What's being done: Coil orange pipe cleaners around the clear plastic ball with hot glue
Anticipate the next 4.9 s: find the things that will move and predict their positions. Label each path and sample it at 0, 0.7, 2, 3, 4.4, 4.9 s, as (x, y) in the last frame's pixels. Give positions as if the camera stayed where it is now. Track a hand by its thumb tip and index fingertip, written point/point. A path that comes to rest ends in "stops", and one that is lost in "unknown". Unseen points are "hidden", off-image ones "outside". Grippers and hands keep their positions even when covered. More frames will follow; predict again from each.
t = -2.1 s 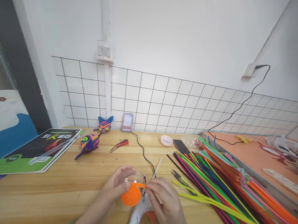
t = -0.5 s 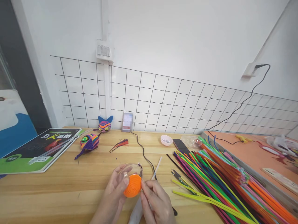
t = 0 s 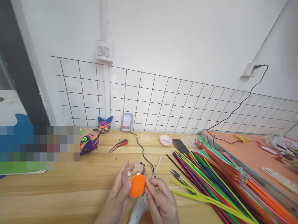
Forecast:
clear plastic ball with orange coil: (135, 180) (135, 181) (134, 184) (133, 186) (125, 175) (126, 177)
black pipe cleaner: (182, 172) (182, 172) (182, 172) (182, 172) (259, 201) (250, 196)
yellow-handled snips: (182, 181) (182, 181) (182, 181) (182, 181) (238, 183) hidden
left hand: (129, 176)/(128, 163) (123, 169)/(129, 165) (133, 179)/(130, 167) (133, 182)/(130, 170) (124, 168)/(122, 162) (125, 168)/(123, 163)
right hand: (148, 190)/(141, 180) (150, 190)/(141, 180) (145, 192)/(136, 185) (143, 194)/(135, 188) (241, 183)/(241, 187) unknown

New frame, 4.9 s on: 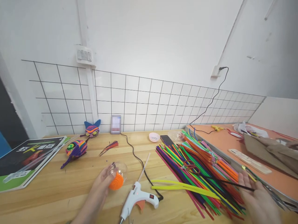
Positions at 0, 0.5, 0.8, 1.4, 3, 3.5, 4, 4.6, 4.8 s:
clear plastic ball with orange coil: (117, 176) (119, 177) (120, 177) (122, 179) (124, 184) (124, 184) (120, 181) stops
black pipe cleaner: (218, 172) (213, 170) (211, 169) (170, 165) (168, 164) stops
left hand: (115, 168)/(113, 164) (117, 170)/(114, 164) (117, 170)/(114, 165) (118, 172)/(116, 165) (122, 175)/(124, 168) (120, 174)/(128, 173) (117, 172)/(122, 172) stops

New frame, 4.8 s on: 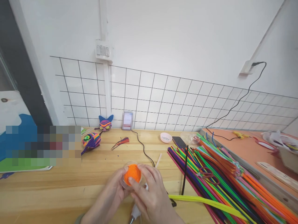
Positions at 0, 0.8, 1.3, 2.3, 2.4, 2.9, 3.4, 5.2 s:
clear plastic ball with orange coil: (132, 177) (121, 166) (125, 169) (135, 177) (132, 176) (125, 170) (118, 164) (122, 167)
left hand: (127, 168)/(135, 167) (118, 160)/(121, 157) (123, 161)/(124, 157) (131, 171)/(134, 163) (129, 168)/(135, 163) (121, 162)/(125, 159) (117, 158)/(118, 155) (120, 161)/(119, 158)
right hand: (139, 190)/(129, 180) (160, 169)/(154, 164) (144, 179)/(142, 165) (140, 187)/(145, 162) (144, 182)/(146, 161) (147, 174)/(145, 161) (156, 162)/(153, 159) (195, 121)/(195, 116)

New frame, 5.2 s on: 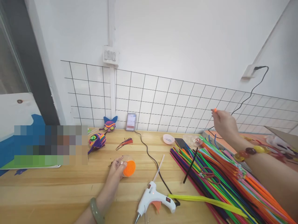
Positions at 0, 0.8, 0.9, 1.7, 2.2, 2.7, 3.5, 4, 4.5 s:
clear plastic ball with orange coil: (127, 166) (138, 176) (139, 177) (146, 189) (148, 187) (149, 183) (146, 186) (144, 187) (129, 167)
orange pipe cleaner: (215, 111) (177, 160) (181, 162) (188, 164) stops
left hand: (126, 161)/(124, 158) (136, 172)/(133, 163) (137, 173)/(134, 163) (145, 182)/(145, 171) (145, 177)/(148, 170) (147, 179)/(149, 170) (146, 180)/(148, 169) (143, 181)/(146, 172) (126, 162)/(131, 161)
right hand: (198, 124)/(198, 119) (169, 167)/(159, 160) (171, 166)/(160, 160) (146, 205)/(141, 184) (146, 201)/(144, 183) (149, 195)/(148, 181) (144, 203)/(142, 180) (144, 204)/(144, 170) (157, 172)/(153, 167)

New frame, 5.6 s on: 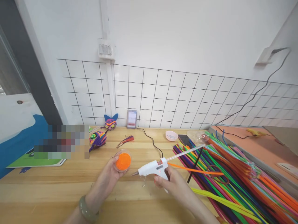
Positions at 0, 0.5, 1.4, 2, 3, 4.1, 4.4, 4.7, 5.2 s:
clear plastic ball with orange coil: (122, 162) (129, 167) stops
white hot glue gun: (155, 169) (163, 169) (159, 173) stops
left hand: (121, 156)/(123, 152) (128, 162)/(127, 153) (133, 168)/(129, 154) stops
right hand: (154, 175)/(156, 176) (157, 173)/(155, 176) (157, 178)/(163, 187) (155, 182)/(154, 180) (154, 182)/(152, 177) (154, 181)/(150, 174) stops

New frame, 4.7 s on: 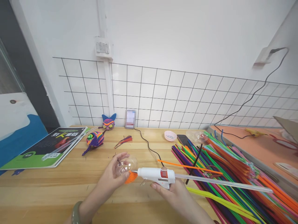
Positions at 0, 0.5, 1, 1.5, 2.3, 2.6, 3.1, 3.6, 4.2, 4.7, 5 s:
clear plastic ball with orange coil: (127, 169) (127, 169) (127, 169) (126, 169) (108, 155) (114, 156) (127, 168) (137, 184) stops
white hot glue gun: (157, 175) (157, 176) (157, 175) (157, 175) (143, 186) (142, 186) (142, 186) (142, 186) hidden hidden hidden
orange pipe cleaner: (191, 167) (191, 167) (191, 167) (191, 167) (191, 167) (188, 169) (199, 191) (185, 194) (181, 196) (183, 196) (184, 196)
left hand: (129, 169)/(126, 155) (128, 168)/(126, 155) (128, 168)/(125, 154) (127, 168)/(125, 154) (106, 149)/(107, 145) (113, 152)/(112, 146) (127, 167)/(124, 151) (137, 186)/(136, 164) (139, 189)/(138, 166) stops
right hand: (151, 183)/(148, 176) (151, 182)/(148, 175) (150, 181)/(148, 174) (151, 181)/(148, 175) (147, 192)/(150, 198) (166, 169)/(161, 172) (168, 171)/(168, 178) (153, 183)/(153, 194) (151, 187)/(150, 196) stops

